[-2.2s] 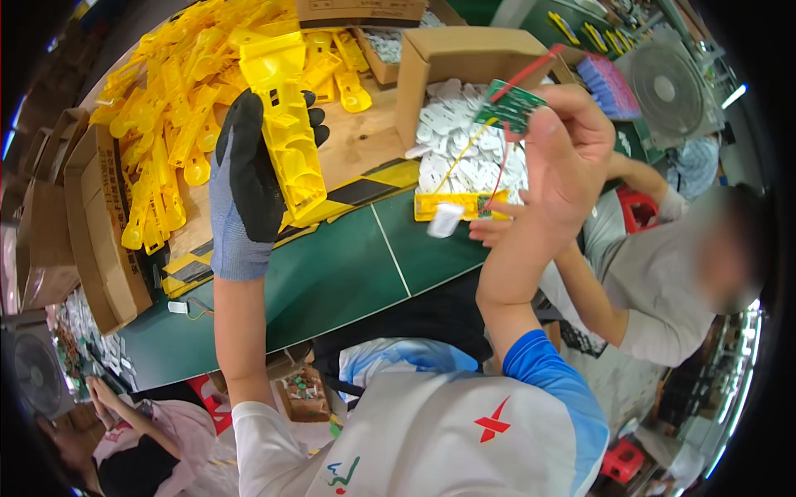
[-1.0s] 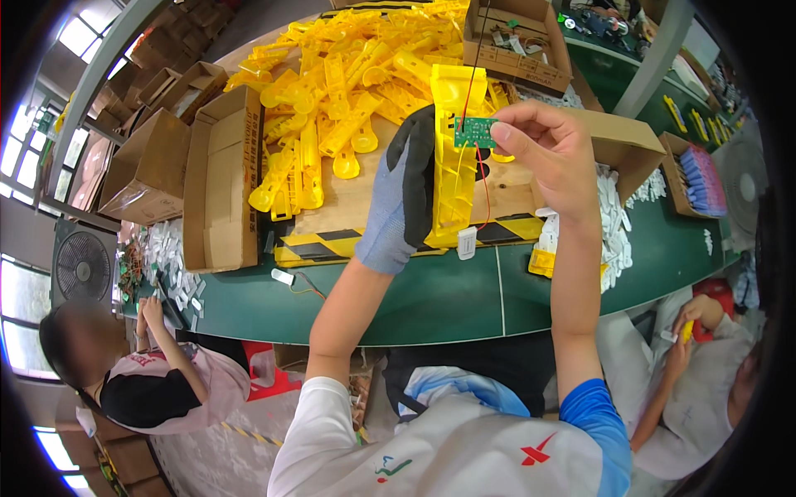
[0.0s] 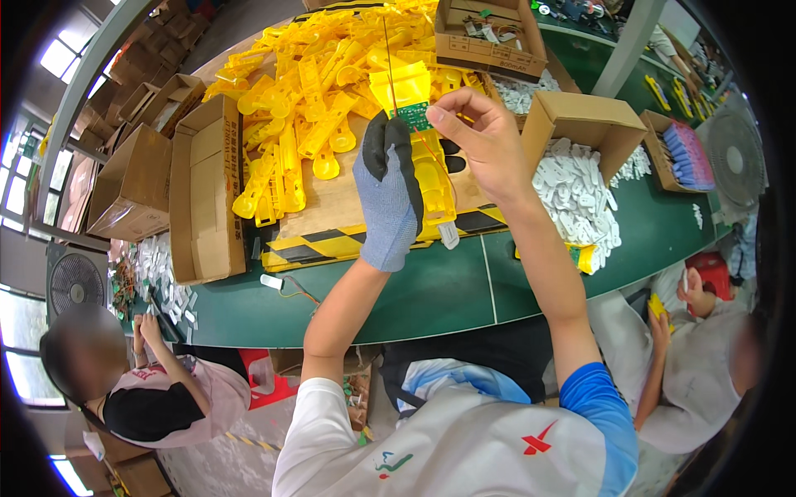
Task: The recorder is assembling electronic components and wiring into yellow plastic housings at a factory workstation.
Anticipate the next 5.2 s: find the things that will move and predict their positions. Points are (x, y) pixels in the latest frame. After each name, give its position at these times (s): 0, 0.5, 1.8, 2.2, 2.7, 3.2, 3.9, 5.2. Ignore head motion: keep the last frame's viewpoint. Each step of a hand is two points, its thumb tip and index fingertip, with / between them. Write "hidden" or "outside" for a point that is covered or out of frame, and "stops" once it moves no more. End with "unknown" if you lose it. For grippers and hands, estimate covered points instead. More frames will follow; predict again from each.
yellow plastic housing: (420, 149) (459, 239) (474, 263) (470, 262) (471, 266) (466, 266) (492, 285) (495, 284)
green circuit board with wires: (413, 117) (460, 221) (478, 246) (470, 248) (472, 246) (468, 246) (491, 278) (498, 269)
small white plastic switch plate: hidden hidden (487, 250) (481, 247) (478, 246) (474, 246) (500, 274) (509, 270)
left hand: (400, 125)/(401, 117) (468, 221)/(463, 224) (469, 246)/(467, 228) (461, 253)/(443, 220) (464, 258)/(460, 238) (464, 253)/(463, 239) (491, 291)/(482, 256) (483, 260)/(482, 248)
right hand: (430, 118)/(433, 114) (581, 198)/(582, 190) (490, 257)/(488, 235) (481, 262)/(479, 232) (477, 264)/(474, 237) (477, 263)/(476, 238) (498, 326)/(509, 286) (501, 286)/(508, 251)

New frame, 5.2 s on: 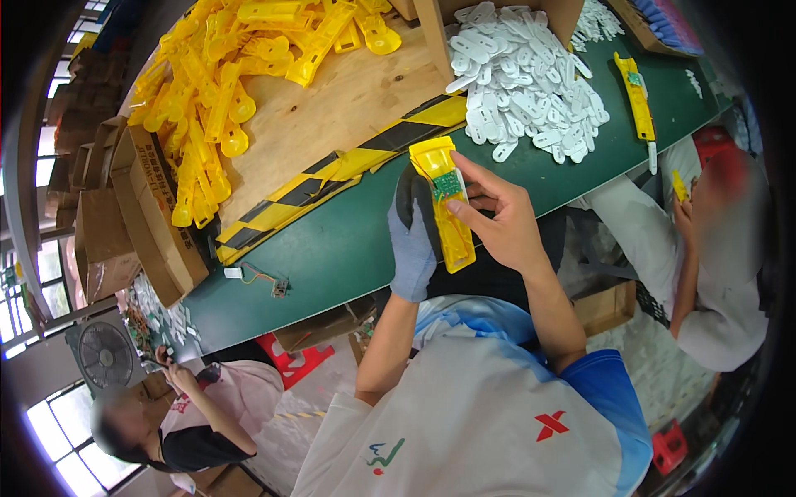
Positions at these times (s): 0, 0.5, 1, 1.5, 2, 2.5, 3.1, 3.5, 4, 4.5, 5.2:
yellow plastic housing: (446, 205) (445, 205) (425, 207) (390, 212) (386, 206) (386, 205) (379, 200) (378, 203) (380, 200) (382, 201) (378, 210)
green circuit board with wires: (445, 185) (442, 186) (427, 189) (384, 196) (384, 194) (379, 191) (381, 171) (385, 172) (376, 190) (373, 181) (367, 189)
small white plastic switch plate: (460, 183) (456, 184) (434, 181) (385, 185) (386, 183) (384, 180) (384, 155) (422, 148) hidden hidden (412, 150)
left hand: (421, 181)/(422, 165) (425, 187)/(426, 185) (417, 195)/(409, 174) (371, 209)/(359, 193) (377, 206)/(358, 192) (365, 199)/(359, 176) (358, 183)/(355, 171) (377, 180)/(364, 175) (339, 194)/(366, 175) (352, 187)/(377, 174) (361, 189)/(372, 178)
right hand: (453, 207)/(451, 160) (454, 210)/(446, 162) (448, 199)/(439, 181) (407, 199)/(398, 185) (404, 205)/(397, 187) (397, 180)/(393, 174) (392, 155)/(395, 150) (407, 126)/(403, 110) (385, 190)/(379, 175) (384, 182)/(376, 166) (407, 180)/(405, 171)

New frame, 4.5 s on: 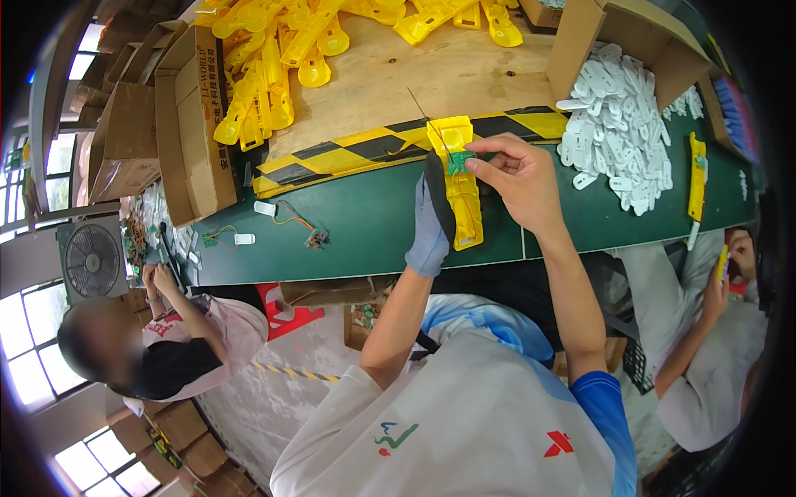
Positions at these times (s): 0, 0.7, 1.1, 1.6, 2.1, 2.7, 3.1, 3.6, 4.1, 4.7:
yellow plastic housing: (459, 184) (456, 192) (476, 209) (472, 219) (465, 223) (470, 209) stops
green circuit board with wires: (461, 162) (452, 167) (482, 185) (477, 193) (469, 201) (463, 187) (467, 190) (466, 192) (462, 194) (472, 193)
small white plastic switch plate: hidden (520, 148) (520, 148) (520, 148) (520, 148) (504, 157) (496, 187) (504, 188) (493, 192) (496, 185)
left hand: (436, 160)/(461, 156) (449, 165)/(458, 158) (451, 185)/(471, 167) (452, 194)/(468, 179) (450, 199)/(468, 190) (468, 178)/(472, 178) (470, 185)/(471, 178) (470, 189)/(467, 178) (470, 191)/(465, 178) (460, 189)/(458, 170)
right hand: (472, 167)/(469, 148) (499, 174)/(498, 164) (489, 191)/(495, 174) (488, 206)/(484, 183) (499, 200)/(500, 166) (513, 171)/(516, 169) (498, 199)/(495, 196) (501, 204)/(494, 196) (493, 204)/(489, 200) (502, 202)/(504, 194)

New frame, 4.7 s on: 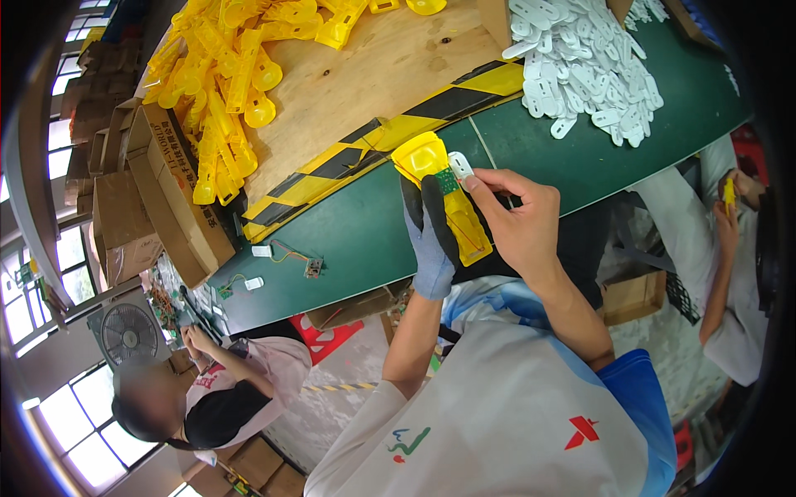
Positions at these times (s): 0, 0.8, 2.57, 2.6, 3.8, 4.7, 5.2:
yellow plastic housing: (450, 201) (447, 202) (464, 202) (463, 203) (461, 202) (466, 214) (464, 211)
green circuit board with wires: (444, 181) (441, 182) (467, 188) (464, 189) (461, 184) (469, 197) (467, 193)
small white plastic switch plate: (461, 168) (471, 195) (487, 178) (486, 178) (478, 180) (480, 189) (484, 183)
left hand: (429, 182)/(424, 162) (432, 181)/(437, 168) (460, 174)/(450, 152) (461, 176)/(447, 151) (468, 187)/(461, 175) (472, 196)/(463, 175) (475, 187)/(466, 172)
right hand: (475, 182)/(476, 172) (483, 200)/(488, 202) (492, 194)/(482, 164) (490, 195)/(479, 161) (487, 196)/(476, 167) (490, 201)/(481, 173) (492, 194)/(484, 168)

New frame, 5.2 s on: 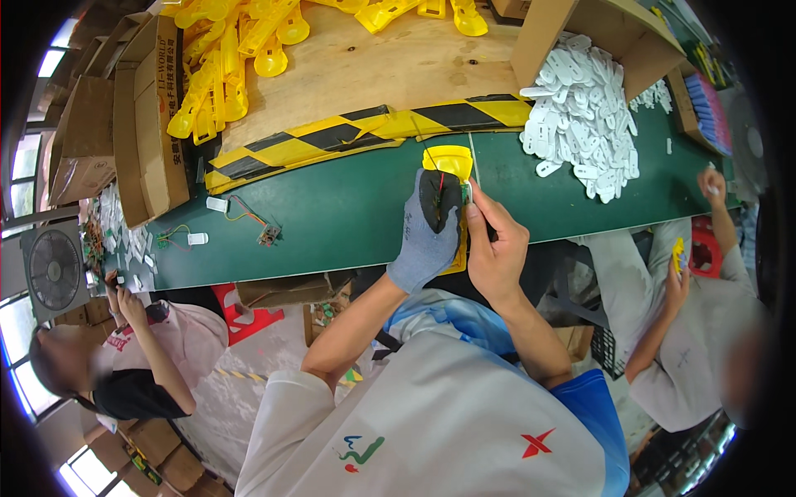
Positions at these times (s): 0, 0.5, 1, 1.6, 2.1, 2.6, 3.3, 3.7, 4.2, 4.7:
yellow plastic housing: (455, 209) (445, 203) (664, 201) (672, 187) (687, 194) (687, 194) hidden hidden hidden hidden
green circuit board with wires: (464, 193) (450, 186) (599, 176) (674, 178) (691, 189) (691, 189) hidden hidden hidden hidden
green circuit board with wires: (269, 235) (269, 235) (269, 235) (390, 191) (482, 202) (539, 146) (404, 121) (413, 135) (441, 137) (434, 175)
green circuit board with wires: (163, 240) (163, 240) (163, 240) (297, 200) (328, 163) stops
left hand: (455, 196)/(451, 180) (453, 193)/(448, 175) (228, 231)/(187, 220) (412, 210)/(386, 178) (402, 214)/(388, 181) (402, 206)/(378, 167) (399, 169)/(410, 148) (392, 161)/(395, 139) (403, 158)/(402, 138) (394, 178)/(403, 165)
right hand: (471, 206)/(471, 180) (471, 210)/(468, 177) (651, 214)/(671, 199) (677, 195)/(686, 191) (475, 211)/(479, 191) (521, 149)/(531, 126) (431, 124)/(428, 103) (441, 147)/(441, 132) (451, 154)/(450, 138) (457, 195)/(459, 182)

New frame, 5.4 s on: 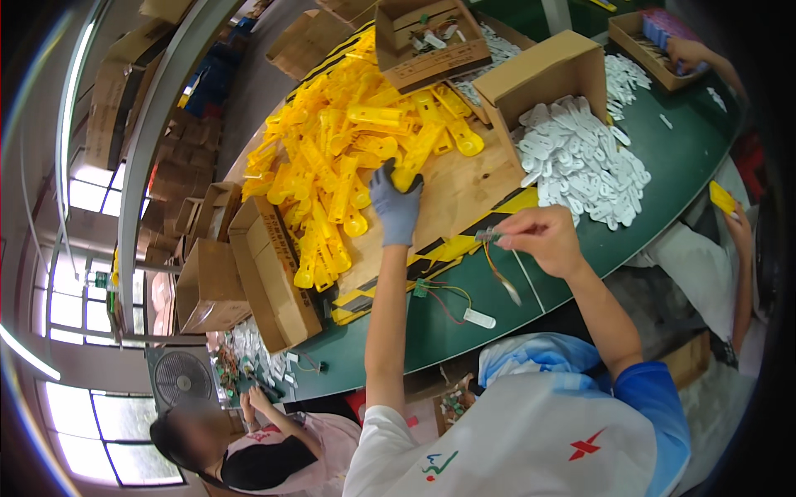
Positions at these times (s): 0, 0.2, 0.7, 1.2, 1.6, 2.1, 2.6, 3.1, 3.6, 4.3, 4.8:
green circuit board with wires: (488, 235) (494, 208) (464, 248) (461, 244) (462, 245) (456, 242) (464, 243) (464, 246) (466, 253) (476, 256) (485, 254)
yellow plastic housing: (417, 155) (410, 178) (442, 255) (458, 260) (462, 261) (463, 260) (466, 259) (471, 265) (473, 270) (483, 273) (491, 272)
small white plastic switch plate: hidden hidden hidden hidden hidden hidden hidden hidden hidden (563, 246) (536, 297)
left hand: (420, 180)/(392, 160) (388, 200)/(343, 180) (396, 228)/(403, 202) (431, 228)/(435, 217) (429, 232)/(449, 221) (451, 249)/(444, 231) (452, 251)/(439, 228) (458, 255)/(454, 243) (461, 258)/(455, 251) (465, 256)/(470, 249) (471, 252)/(479, 241)
right hand: (504, 241)/(504, 234) (509, 213)/(507, 207) (475, 244)/(472, 238) (473, 243)/(470, 236) (474, 245)/(471, 237) (469, 243)/(469, 236) (477, 244)/(477, 241) (478, 246)/(479, 248) (479, 250)/(480, 253) (572, 274)/(566, 250) (550, 299)/(554, 297)

